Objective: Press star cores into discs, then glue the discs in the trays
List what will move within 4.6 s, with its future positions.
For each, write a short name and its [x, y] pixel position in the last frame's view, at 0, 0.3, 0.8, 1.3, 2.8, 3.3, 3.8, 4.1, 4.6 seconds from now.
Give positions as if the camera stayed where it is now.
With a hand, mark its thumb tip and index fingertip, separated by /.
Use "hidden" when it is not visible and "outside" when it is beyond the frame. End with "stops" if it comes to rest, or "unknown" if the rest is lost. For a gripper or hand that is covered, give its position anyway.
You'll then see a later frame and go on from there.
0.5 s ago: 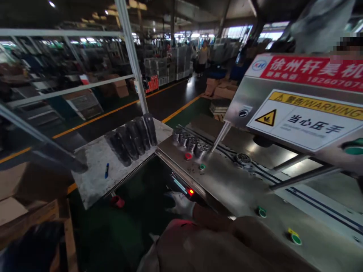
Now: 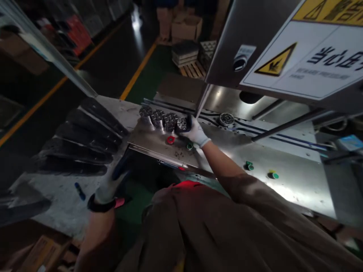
round metal rotor core: [183, 124] [191, 133] [229, 116] [226, 116] hidden [229, 117] [235, 116] [197, 144] outside
left hand: [130, 168]/[129, 154] [186, 143]/[179, 126] [200, 143]/[197, 134] [198, 148]/[199, 139] [143, 184]/[146, 173] unknown
right hand: [179, 132]/[186, 115] [185, 140]/[192, 121] [224, 119]/[234, 108] [221, 119]/[232, 108] [202, 157]/[208, 156] [210, 147]/[226, 140] [222, 116]/[237, 112] [187, 149]/[196, 132] outside

